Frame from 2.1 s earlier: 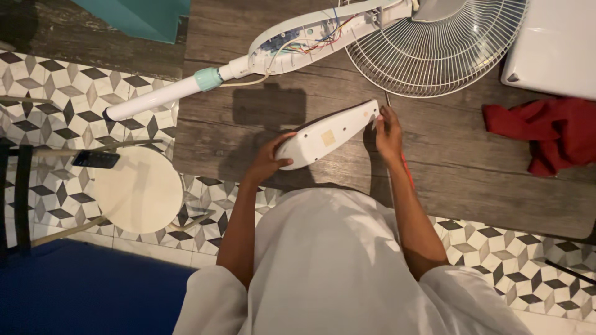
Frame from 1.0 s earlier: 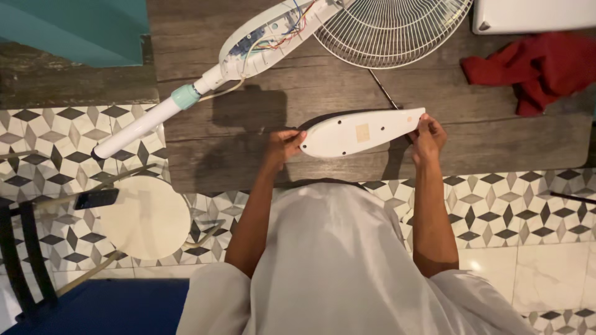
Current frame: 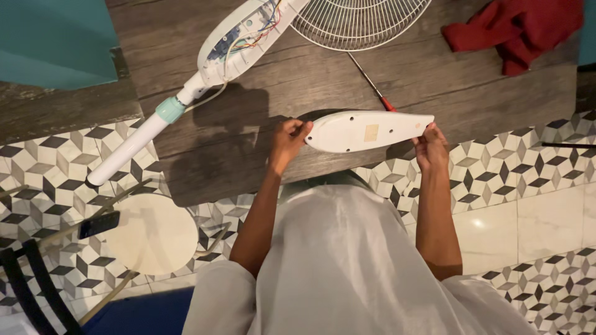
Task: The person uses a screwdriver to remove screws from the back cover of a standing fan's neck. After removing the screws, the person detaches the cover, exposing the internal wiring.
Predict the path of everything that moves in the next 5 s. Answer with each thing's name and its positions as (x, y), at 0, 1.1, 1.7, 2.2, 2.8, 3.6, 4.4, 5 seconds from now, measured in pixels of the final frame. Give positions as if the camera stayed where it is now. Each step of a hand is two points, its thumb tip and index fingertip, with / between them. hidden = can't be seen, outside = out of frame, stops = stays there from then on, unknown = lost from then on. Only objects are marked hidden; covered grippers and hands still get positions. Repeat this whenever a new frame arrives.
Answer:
white plastic fan neck cover: (369, 131) (441, 95) (419, 99) (433, 92) (435, 89) (436, 94) (468, 56) (465, 60)
left hand: (311, 123)/(307, 129) (382, 104)/(383, 100) (360, 110)/(359, 108) (390, 101)/(389, 95) (392, 106)/(393, 92) (381, 109)/(374, 97) (413, 121)/(415, 121) (414, 121)/(421, 127)
right hand: (430, 122)/(426, 121) (496, 87)/(498, 87) (481, 80)/(475, 77) (482, 77)/(479, 70) (484, 79)/(484, 74) (501, 76)/(495, 71) (501, 61)/(514, 28) (496, 63)/(516, 29)

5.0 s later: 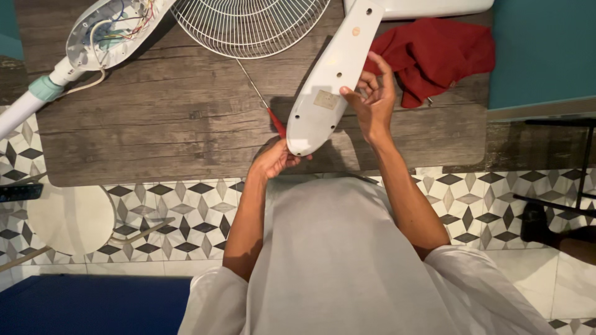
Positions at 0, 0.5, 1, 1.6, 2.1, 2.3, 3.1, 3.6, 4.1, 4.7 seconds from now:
white plastic fan neck cover: (333, 82) (341, 86) (345, 88) (343, 101) (294, 109) (293, 96) (270, 73) (246, 83) (245, 69) (275, 50)
red-handled screwdriver: (269, 110) (269, 110) (269, 110) (269, 110) (269, 110) (269, 110) (269, 110) (295, 114) (323, 118) (317, 157)
left hand: (295, 137)/(307, 144) (299, 133)/(309, 145) (291, 117)/(301, 130) (323, 108)/(321, 108) (271, 118)/(283, 118) (266, 108)/(282, 109) (292, 116)/(253, 92) (245, 113)/(263, 109) (228, 97)/(248, 86) (249, 65)/(272, 63)
right hand: (340, 90)/(369, 55) (355, 86)/(349, 75) (361, 87)/(353, 81) (353, 90)/(343, 89) (313, 142)/(315, 120) (310, 142)/(312, 122) (294, 136)/(297, 118) (281, 131)/(282, 118) (326, 133)/(324, 114) (330, 176)/(318, 154)

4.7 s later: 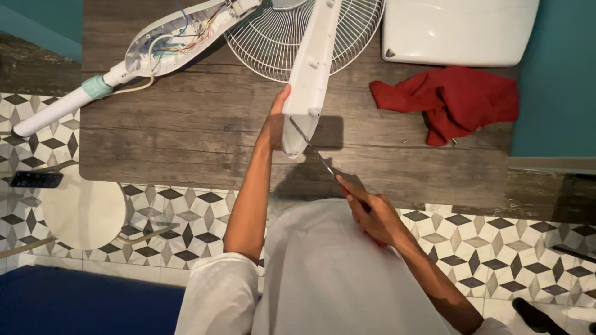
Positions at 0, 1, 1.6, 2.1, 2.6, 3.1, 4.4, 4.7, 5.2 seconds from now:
white plastic fan neck cover: (310, 78) (326, 73) (334, 82) (304, 91) (303, 94) (306, 93) (341, 114) (354, 109) (354, 106)
red-handled screwdriver: (339, 179) (344, 173) (344, 179) (364, 173) (355, 189) (354, 189) (378, 166) (400, 178) (398, 174)
left hand: (285, 88)/(304, 89) (300, 81)/(316, 81) (315, 93)/(318, 113) (282, 94)/(303, 97) (280, 98)/(297, 99) (283, 99)/(301, 102) (327, 113)/(330, 120) (337, 104)/(341, 111) (337, 106)/(343, 108)
right hand: (349, 199)/(340, 177) (354, 195)/(344, 171) (356, 207)/(349, 175) (369, 193)/(364, 168) (363, 206)/(354, 183) (360, 205)/(351, 181) (378, 175)/(379, 169) (398, 183)/(398, 182) (395, 183)/(397, 180)

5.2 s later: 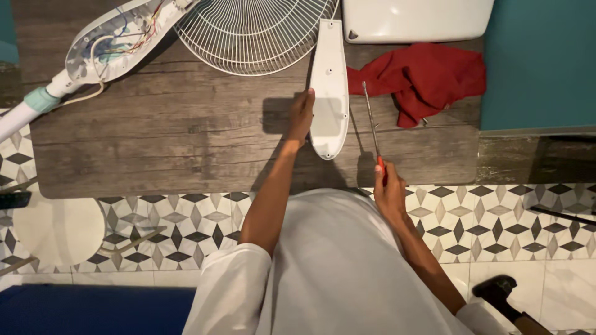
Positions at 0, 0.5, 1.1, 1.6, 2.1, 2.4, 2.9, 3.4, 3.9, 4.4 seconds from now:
white plastic fan neck cover: (329, 91) (327, 90) (310, 101) (312, 97) (313, 93) (308, 75) (303, 65) (297, 70) (300, 71) (349, 77)
red-handled screwdriver: (380, 158) (365, 154) (362, 168) (376, 162) (364, 161) (358, 170) (389, 163) (370, 151) (356, 136) (377, 127)
left hand: (311, 93)/(318, 94) (308, 98)/(319, 94) (291, 103)/(298, 114) (294, 99)/(299, 109) (292, 99)/(298, 103) (291, 87)/(300, 88) (288, 79)/(299, 77) (278, 86)/(289, 82) (275, 79)/(287, 73) (350, 106)/(319, 82)
right hand: (378, 167)/(380, 163) (366, 164)/(366, 160) (364, 178)/(365, 174) (375, 171)/(374, 170) (365, 171)/(367, 170) (360, 177)/(362, 178) (383, 165)/(376, 170) (368, 162)/(365, 161) (355, 149)/(348, 148) (346, 139)/(361, 144)

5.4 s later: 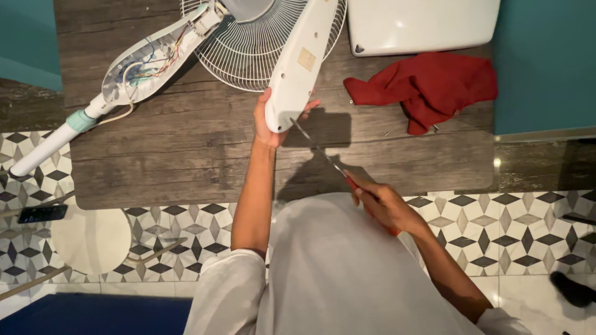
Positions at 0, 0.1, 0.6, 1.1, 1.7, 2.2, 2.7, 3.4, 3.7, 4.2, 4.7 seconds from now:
white plastic fan neck cover: (301, 63) (300, 64) (312, 75) (323, 85) (323, 90) (316, 102) (310, 109) (305, 111) (304, 113) (264, 125) (205, 123)
red-handled screwdriver: (344, 173) (340, 178) (336, 182) (350, 177) (358, 173) (358, 168) (354, 171) (355, 172) (356, 173) (332, 185) (279, 174)
left hand: (267, 87)/(297, 77) (264, 87)/(299, 78) (279, 97)/(306, 92) (304, 110)/(313, 109) (311, 119)/(316, 120) (306, 129)/(310, 129) (298, 136)/(306, 136) (291, 135)/(301, 133) (290, 139)/(300, 136) (254, 160)/(266, 151) (201, 159)/(215, 148)
right hand: (360, 193)/(347, 169) (352, 195)/(340, 172) (347, 195)/(334, 176) (358, 188)/(352, 173) (367, 179)/(363, 177) (365, 176)/(362, 166) (361, 178)/(359, 174) (371, 178)/(359, 172) (375, 183)/(358, 169) (362, 191)/(335, 182) (320, 180)/(295, 161)

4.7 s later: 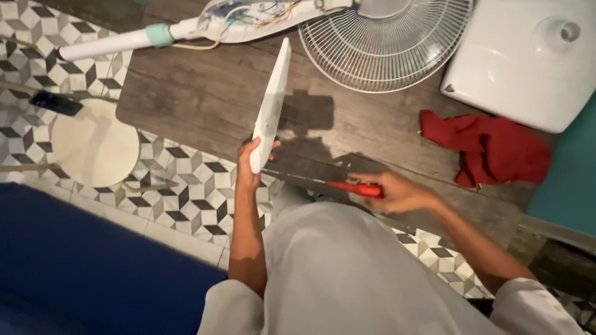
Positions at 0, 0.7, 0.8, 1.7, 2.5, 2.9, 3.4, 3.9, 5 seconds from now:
white plastic fan neck cover: (271, 106) (257, 100) (259, 100) (255, 92) (261, 90) (260, 89) (260, 88) (263, 87) (264, 85)
red-handled screwdriver: (327, 183) (302, 171) (300, 171) (289, 156) (302, 157) (302, 160) (305, 155) stops
left hand: (255, 139)/(268, 134) (239, 127)/(254, 124) (239, 125)/(255, 123) (233, 114)/(252, 112) (241, 110)/(257, 110) (240, 107)/(258, 107) (242, 106)/(257, 106) (245, 104)/(259, 106) (247, 101)/(261, 103)
right hand: (366, 204)/(347, 177) (341, 170)/(328, 174) (337, 170)/(325, 174) (320, 172)/(322, 160) (339, 167)/(340, 173) (345, 158)/(340, 176) (348, 166)/(342, 171) (351, 155)/(340, 171) (348, 159)/(343, 154)

